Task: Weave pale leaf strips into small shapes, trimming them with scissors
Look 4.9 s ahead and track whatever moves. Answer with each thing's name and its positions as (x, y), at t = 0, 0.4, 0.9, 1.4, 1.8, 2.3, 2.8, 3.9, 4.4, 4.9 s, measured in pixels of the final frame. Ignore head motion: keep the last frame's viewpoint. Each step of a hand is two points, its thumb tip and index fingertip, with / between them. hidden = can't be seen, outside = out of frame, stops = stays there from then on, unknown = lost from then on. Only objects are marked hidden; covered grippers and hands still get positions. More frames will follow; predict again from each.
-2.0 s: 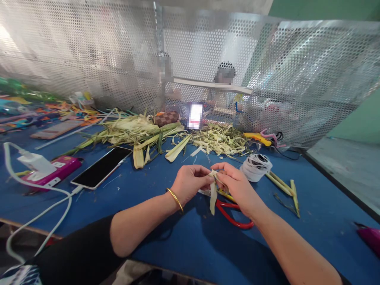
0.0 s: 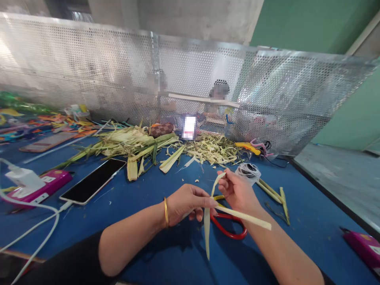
pale leaf strip weaving: (211, 203) (209, 194) (205, 189) (198, 181) (196, 182) (196, 184) (199, 183) (205, 197) (211, 207) (208, 197)
left hand: (218, 203)/(216, 210) (217, 196)/(212, 201) (208, 187)/(208, 191) (196, 181)/(201, 182) (206, 185)/(202, 186) (205, 179)/(203, 180) (207, 182)/(201, 186) (211, 192)/(210, 199) (217, 209)/(211, 218) (213, 191)/(210, 203)
right hand: (223, 167)/(222, 172) (219, 172)/(222, 171) (211, 177)/(212, 181) (201, 196)/(192, 195) (201, 196)/(195, 201) (201, 194)/(198, 184) (204, 187)/(209, 200) (213, 175)/(221, 193) (203, 187)/(210, 195) (218, 176)/(215, 177)

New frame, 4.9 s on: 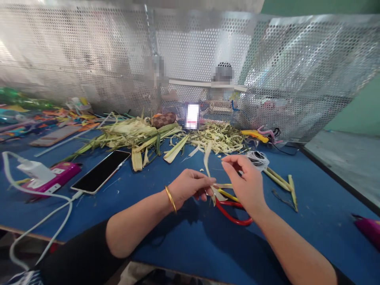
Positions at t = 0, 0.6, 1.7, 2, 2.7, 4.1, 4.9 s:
pale leaf strip weaving: (213, 186) (204, 171) (205, 173) (206, 172) (206, 174) (209, 179) (204, 169)
left hand: (218, 180)/(215, 192) (210, 172)/(209, 169) (210, 169)/(210, 175) (210, 170)/(213, 175) (207, 166)/(210, 177) (216, 178)/(216, 186) (212, 172)/(210, 172)
right hand: (223, 165)/(220, 166) (200, 196)/(201, 201) (209, 177)/(216, 188) (213, 174)/(220, 187) (216, 166)/(214, 183) (217, 171)/(212, 170) (201, 191)/(195, 190)

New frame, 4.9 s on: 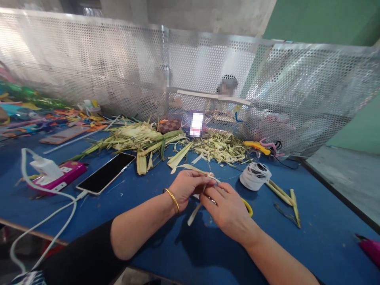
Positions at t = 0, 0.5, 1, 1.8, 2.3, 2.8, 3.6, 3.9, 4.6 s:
pale leaf strip weaving: (208, 177) (209, 178) (208, 181) (225, 180) (218, 187) (213, 188) (207, 180) (214, 189) (205, 179)
left hand: (217, 181)/(215, 180) (214, 180)/(212, 177) (213, 176)/(212, 183) (216, 187)/(218, 181) (223, 186)/(218, 191) (218, 184)/(215, 191) (214, 175)/(211, 179) (224, 191)/(216, 196) (206, 173)/(212, 180)
right hand: (205, 199)/(199, 197) (204, 201)/(199, 205) (212, 183)/(212, 191) (227, 171)/(226, 177) (220, 175)/(218, 182) (218, 183)/(215, 186) (215, 186)/(219, 194) (220, 180)/(217, 179) (214, 194)/(209, 196)

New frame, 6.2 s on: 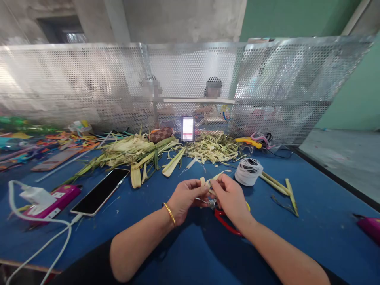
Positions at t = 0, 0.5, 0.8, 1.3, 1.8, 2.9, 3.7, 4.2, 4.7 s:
pale leaf strip weaving: (207, 184) (198, 183) (206, 186) (209, 188) (202, 182) (207, 185) (209, 188) (218, 198) (208, 188)
left hand: (213, 188)/(209, 190) (206, 179)/(202, 183) (210, 188)/(207, 188) (217, 192)/(212, 194) (206, 179)/(203, 184) (207, 182)/(206, 187) (208, 191)/(209, 198) (219, 202)/(220, 206) (213, 188)/(210, 197)
right hand: (210, 179)/(215, 188) (203, 195)/(193, 196) (211, 184)/(207, 186) (211, 181)/(214, 189) (221, 180)/(216, 186) (211, 184)/(218, 194) (209, 186)/(209, 187) (210, 171)/(217, 180) (215, 164)/(215, 165)

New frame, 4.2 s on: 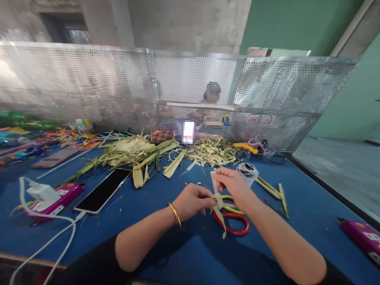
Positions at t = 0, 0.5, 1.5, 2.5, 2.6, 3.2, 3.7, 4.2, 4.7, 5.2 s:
pale leaf strip weaving: (217, 199) (208, 190) (200, 180) (200, 183) (199, 182) (205, 187) (206, 195) (209, 201) (205, 191) (201, 183)
left hand: (218, 203)/(219, 207) (213, 190)/(210, 198) (208, 184)/(205, 188) (207, 182)/(203, 187) (206, 181)/(201, 188) (208, 184)/(208, 194) (213, 190)/(213, 202) (216, 202)/(218, 211) (210, 186)/(208, 195) (207, 183)/(206, 186)
right hand: (211, 174)/(217, 183) (215, 168)/(215, 169) (199, 199)/(193, 200) (204, 187)/(207, 197) (204, 188)/(209, 198) (207, 179)/(211, 187) (212, 178)/(210, 178) (205, 183)/(206, 190) (212, 182)/(214, 188) (201, 198)/(197, 197)

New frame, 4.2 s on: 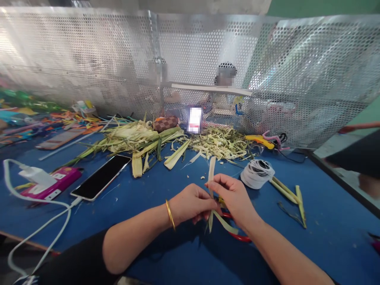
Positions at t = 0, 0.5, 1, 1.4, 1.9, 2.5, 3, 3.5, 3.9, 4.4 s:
pale leaf strip weaving: (213, 203) (208, 190) (204, 180) (202, 180) (203, 181) (206, 185) (206, 190) (211, 198) (214, 202) (208, 189)
left hand: (220, 204)/(222, 215) (215, 185)/(211, 195) (211, 182)/(210, 184) (211, 183)/(207, 181) (207, 181)/(206, 178) (212, 183)/(210, 188) (214, 188)/(211, 195) (223, 204)/(215, 214) (225, 201)/(220, 213) (213, 184)/(212, 193)
right hand: (209, 181)/(210, 189) (218, 180)/(218, 187) (203, 198)/(199, 195) (205, 200)/(200, 200) (213, 180)/(211, 177) (209, 178)/(209, 188) (209, 180)/(218, 194) (205, 189)/(207, 194) (212, 179)/(212, 187) (219, 178)/(219, 184)

